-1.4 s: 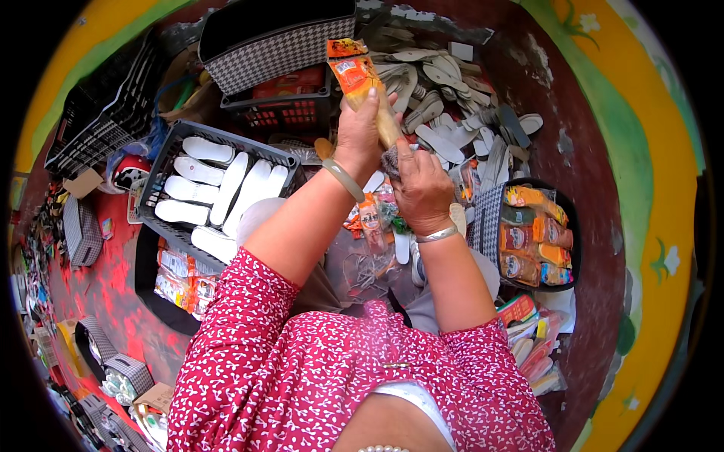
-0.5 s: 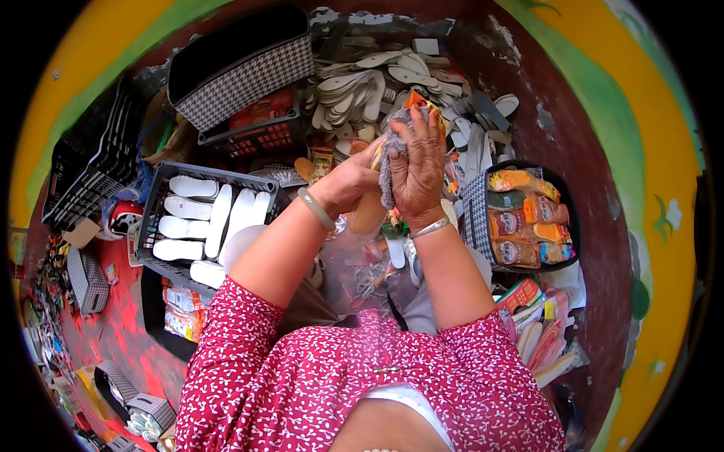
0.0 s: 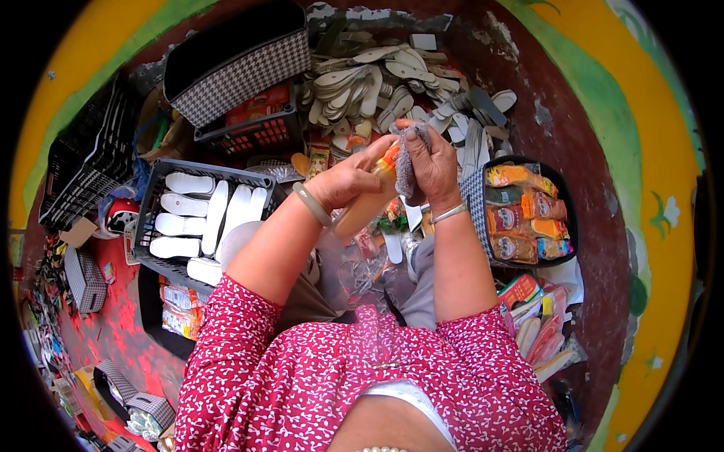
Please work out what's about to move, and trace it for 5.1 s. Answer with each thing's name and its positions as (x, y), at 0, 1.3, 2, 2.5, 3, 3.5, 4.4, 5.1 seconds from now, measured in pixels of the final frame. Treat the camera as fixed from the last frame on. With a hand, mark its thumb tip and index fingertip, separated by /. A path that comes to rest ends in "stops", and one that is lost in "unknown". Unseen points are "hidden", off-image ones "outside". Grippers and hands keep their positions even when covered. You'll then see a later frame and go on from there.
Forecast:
tan insoles in clear packet with orange header: (376, 190) (351, 150) (345, 129) (351, 108) (335, 107) (280, 97) (331, 114) (327, 114)
grey wiping cloth: (408, 160) (434, 158) (370, 200) (373, 182) (378, 186) (403, 178) (455, 175) (360, 144)
left hand: (383, 189)/(410, 141) (341, 131)/(353, 91) (338, 102)/(321, 73) (368, 116)/(376, 112) (347, 106)/(358, 103) (267, 87)/(287, 78) (349, 118)/(349, 111) (345, 114)/(360, 116)
right hand: (406, 132)/(403, 124) (454, 123)/(429, 124) (358, 178)/(349, 174) (365, 158)/(364, 151) (362, 167)/(357, 156) (429, 136)/(409, 142) (463, 129)/(474, 133) (366, 175)/(371, 152)

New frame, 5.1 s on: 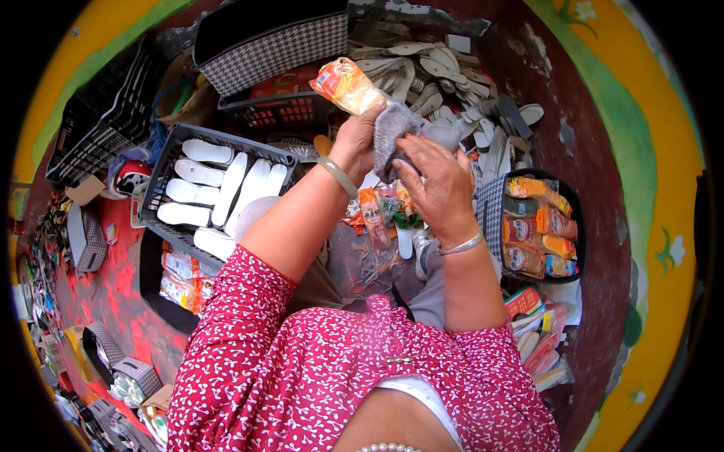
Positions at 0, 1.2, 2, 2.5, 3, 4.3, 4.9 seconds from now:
tan insoles in clear packet with orange header: (364, 99) (332, 74) (423, 106) (424, 176) (419, 195) (424, 176) (409, 177)
grey wiping cloth: (398, 133) (380, 206) (405, 139) (442, 126) (436, 146) (456, 159) (423, 150)
left hand: (382, 102)/(397, 106) (335, 61)/(336, 58) (422, 132)/(435, 122) (437, 176)/(451, 133) (415, 205)/(429, 197) (443, 176)/(450, 128) (434, 168)/(445, 140)
right hand: (400, 166)/(408, 144) (376, 203)/(368, 192) (408, 152)/(416, 122) (454, 133)/(459, 111) (446, 139)/(452, 127) (472, 139)/(476, 133) (416, 148)/(433, 112)

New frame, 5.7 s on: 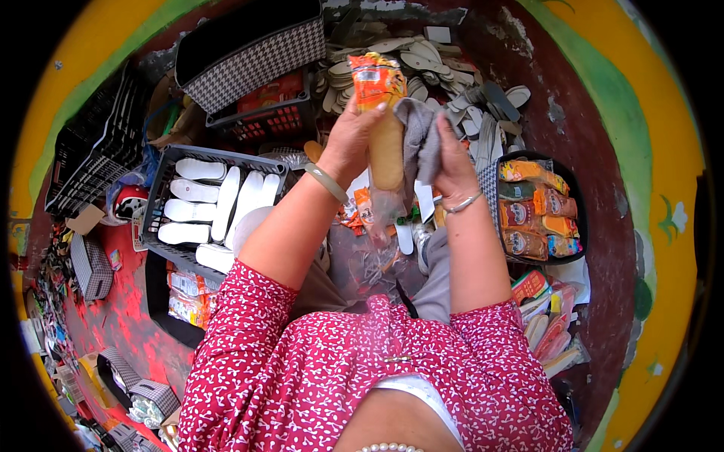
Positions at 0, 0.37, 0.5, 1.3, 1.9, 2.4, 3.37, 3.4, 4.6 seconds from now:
tan insoles in clear packet with orange header: (384, 130) (373, 121) (359, 111) (369, 107) (403, 142) (406, 155) (364, 110) (367, 110) (413, 145)
grey wiping cloth: (421, 140) (406, 156) (396, 174) (469, 144) (409, 126) (428, 133) (390, 196) (394, 192) (446, 163)
left hand: (384, 106)/(384, 88) (369, 98)/(364, 80) (346, 84)/(341, 69) (358, 93)/(371, 83) (389, 112)/(422, 114) (412, 170)/(427, 118) (360, 97)/(356, 65) (362, 95)/(360, 67) (383, 107)/(390, 122)
right hand: (440, 116)/(415, 115) (387, 148)/(382, 137) (382, 162)/(377, 148) (480, 132)/(468, 116) (401, 134)/(411, 102) (420, 129)/(430, 104) (380, 154)/(373, 154) (379, 156)/(374, 153) (443, 126)/(442, 122)

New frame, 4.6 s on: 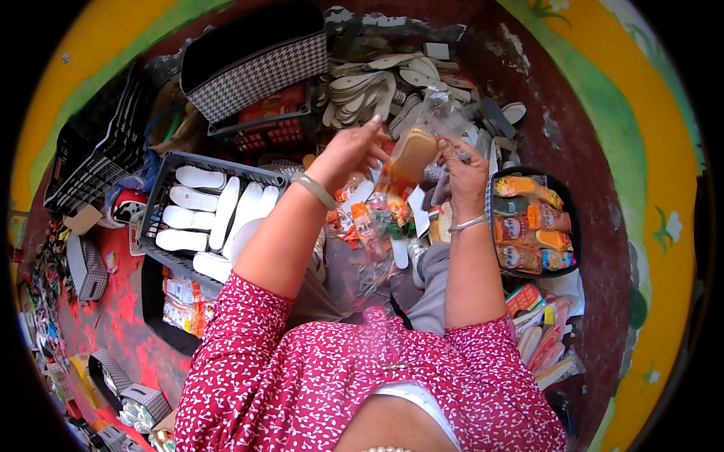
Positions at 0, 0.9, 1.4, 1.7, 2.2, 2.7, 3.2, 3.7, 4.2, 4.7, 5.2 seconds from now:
tan insoles in clear packet with orange header: (409, 160) (386, 184) (398, 184) (393, 186) (375, 170) (382, 182) (375, 164) (390, 182) (420, 167) (392, 164) (402, 196)
grey wiping cloth: (441, 179) (435, 188) (440, 186) (439, 189) (453, 180) (438, 194) (426, 193) (432, 196) (454, 189) (482, 195) (479, 216)
left hand: (381, 123)/(387, 138) (390, 131)/(396, 131) (397, 133)/(408, 124) (386, 134)/(397, 131) (381, 127)/(384, 108) (390, 134)/(399, 110) (376, 116)/(379, 95) (385, 122)/(394, 103) (410, 175)/(419, 164) (373, 173)/(369, 161) (372, 201)/(386, 192)
right hand: (439, 142)/(438, 139) (438, 145)/(435, 139) (441, 149)/(440, 140) (445, 156)/(441, 156) (464, 141)/(464, 127) (431, 160)/(432, 153) (430, 145)/(421, 139) (426, 155)/(427, 153) (477, 142)/(474, 141) (491, 162)/(489, 149) (482, 184)/(466, 173)

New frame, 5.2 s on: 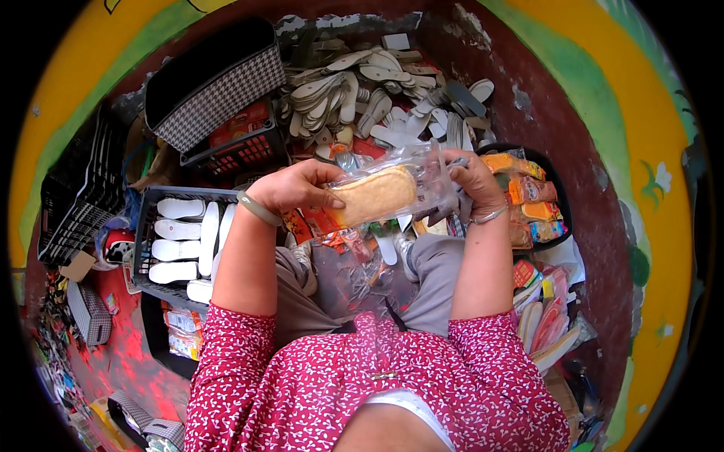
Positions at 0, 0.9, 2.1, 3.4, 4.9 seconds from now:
tan insoles in clear packet with orange header: (368, 197) hidden (405, 138) (535, 173) (534, 169)
grey wiping cloth: (449, 203) (357, 195) (400, 196) (510, 202) (519, 208)
left hand: (339, 207)/(352, 195) (342, 215)/(334, 206) (367, 156)/(367, 153) (364, 178)/(364, 176) (349, 180)/(346, 175)
right hand: (446, 171)/(430, 162) (365, 213)/(363, 211) (406, 145)/(402, 141) (528, 175)/(524, 175) (517, 165)/(525, 167)

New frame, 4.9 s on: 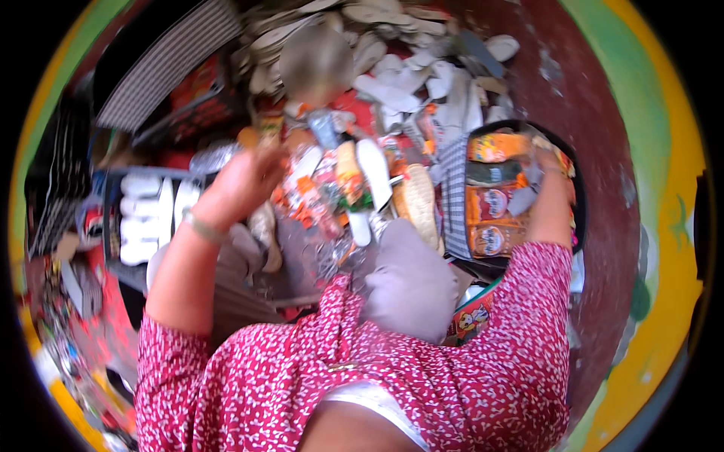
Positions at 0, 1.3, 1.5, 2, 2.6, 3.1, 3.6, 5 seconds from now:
grey wiping cloth: (525, 192) (414, 201) (378, 167) (305, 214) (310, 162) (322, 166) (242, 153) (326, 109)
tan insoles in clear packet with orange header: (348, 172) (340, 168) (295, 180) (166, 269) (175, 213) (182, 244) (186, 291) (199, 263)
left hand: (284, 170)/(284, 160) (344, 166)/(352, 166) (313, 146)/(329, 145) (227, 119)/(237, 91) (229, 106)/(249, 105) (248, 158)/(274, 113) (257, 133)/(283, 110) (254, 201)/(286, 146)
right hand: (529, 141)/(539, 145) (412, 152)/(411, 138) (374, 175)/(358, 134) (264, 145)/(273, 137) (300, 83)/(298, 84) (307, 84)/(311, 85) (229, 157)/(235, 118) (334, 76)/(311, 96)

